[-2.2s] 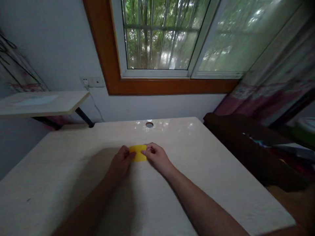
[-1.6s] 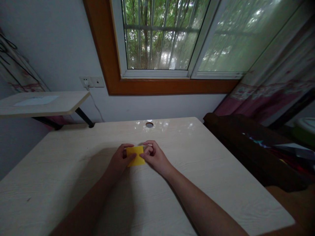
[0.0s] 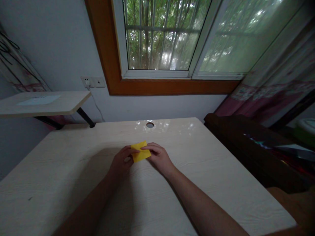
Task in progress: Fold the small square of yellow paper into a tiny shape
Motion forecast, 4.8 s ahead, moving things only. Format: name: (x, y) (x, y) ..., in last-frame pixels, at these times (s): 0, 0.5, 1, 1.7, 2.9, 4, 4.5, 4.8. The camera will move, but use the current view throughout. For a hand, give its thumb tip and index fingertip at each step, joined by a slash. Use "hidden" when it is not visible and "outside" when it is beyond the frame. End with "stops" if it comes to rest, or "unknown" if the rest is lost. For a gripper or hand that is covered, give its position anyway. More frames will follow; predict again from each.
left hand: (132, 158)/(139, 154) (135, 153)/(136, 153) (135, 151)/(132, 149) (132, 150)/(129, 141) (137, 155)/(137, 154) (134, 151)/(134, 153) (136, 155)/(132, 150) (136, 153)/(133, 148)
right hand: (144, 154)/(141, 149) (144, 152)/(143, 152) (147, 148)/(148, 143) (146, 155)/(141, 145) (143, 156)/(140, 152) (147, 149)/(145, 151) (147, 148)/(145, 150) (145, 152)/(141, 152)

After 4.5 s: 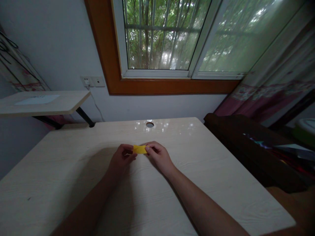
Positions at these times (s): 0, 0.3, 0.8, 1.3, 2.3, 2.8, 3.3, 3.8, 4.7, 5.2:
left hand: (136, 154)/(132, 150) (136, 153)/(132, 147) (132, 150)/(131, 145) (129, 148)/(129, 144) (129, 147)/(127, 141) (134, 151)/(131, 144) (133, 151)/(134, 151) (133, 150)/(134, 151) (135, 151)/(138, 150) (134, 148)/(133, 154)
right hand: (147, 148)/(145, 149) (144, 151)/(141, 152) (145, 150)/(144, 143) (145, 151)/(143, 143) (149, 150)/(144, 147) (148, 151)/(142, 148) (149, 152)/(143, 147) (149, 152)/(142, 147) (148, 152)/(142, 149) (145, 156)/(139, 152)

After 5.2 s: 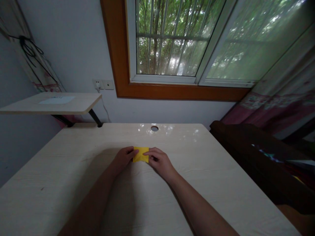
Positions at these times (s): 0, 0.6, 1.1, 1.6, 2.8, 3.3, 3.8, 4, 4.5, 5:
small yellow paper: (141, 155) (142, 152) (146, 147) (145, 150) (146, 151) (146, 153) stops
left hand: (138, 151)/(137, 156) (139, 150)/(139, 155) (142, 153)/(141, 142) (143, 154)/(142, 155) (144, 153)/(145, 148) stops
right hand: (148, 159)/(143, 154) (148, 157)/(144, 155) (150, 153)/(147, 151) (150, 153)/(147, 152) (151, 151)/(148, 154) (151, 151)/(150, 157) (151, 152)/(151, 153) stops

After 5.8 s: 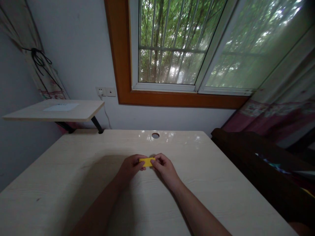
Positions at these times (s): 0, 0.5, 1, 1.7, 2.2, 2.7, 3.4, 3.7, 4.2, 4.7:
right hand: (153, 160)/(155, 162) (153, 160)/(155, 162) (153, 160)/(155, 162) (152, 162)/(152, 157) stops

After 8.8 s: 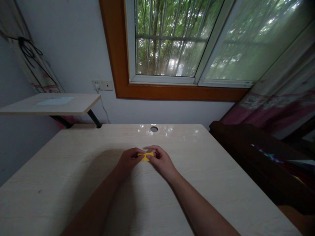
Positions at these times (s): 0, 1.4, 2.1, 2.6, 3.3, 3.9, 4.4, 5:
small yellow paper: (145, 157) (147, 156) (143, 151) (146, 155) (145, 155) (147, 152) (151, 150) (147, 153)
left hand: (143, 156)/(145, 154) (144, 155)/(145, 146) (139, 150)/(139, 143) (143, 154)/(144, 146) (145, 158)/(144, 146) (143, 155)/(141, 142) (139, 151)/(141, 144) (142, 155)/(146, 153)
right hand: (149, 155)/(148, 149) (147, 160)/(146, 150) (154, 150)/(158, 145) (149, 158)/(149, 147) (148, 157)/(150, 150) (150, 154)/(153, 148) (153, 151)/(157, 146) (151, 154)/(151, 148)

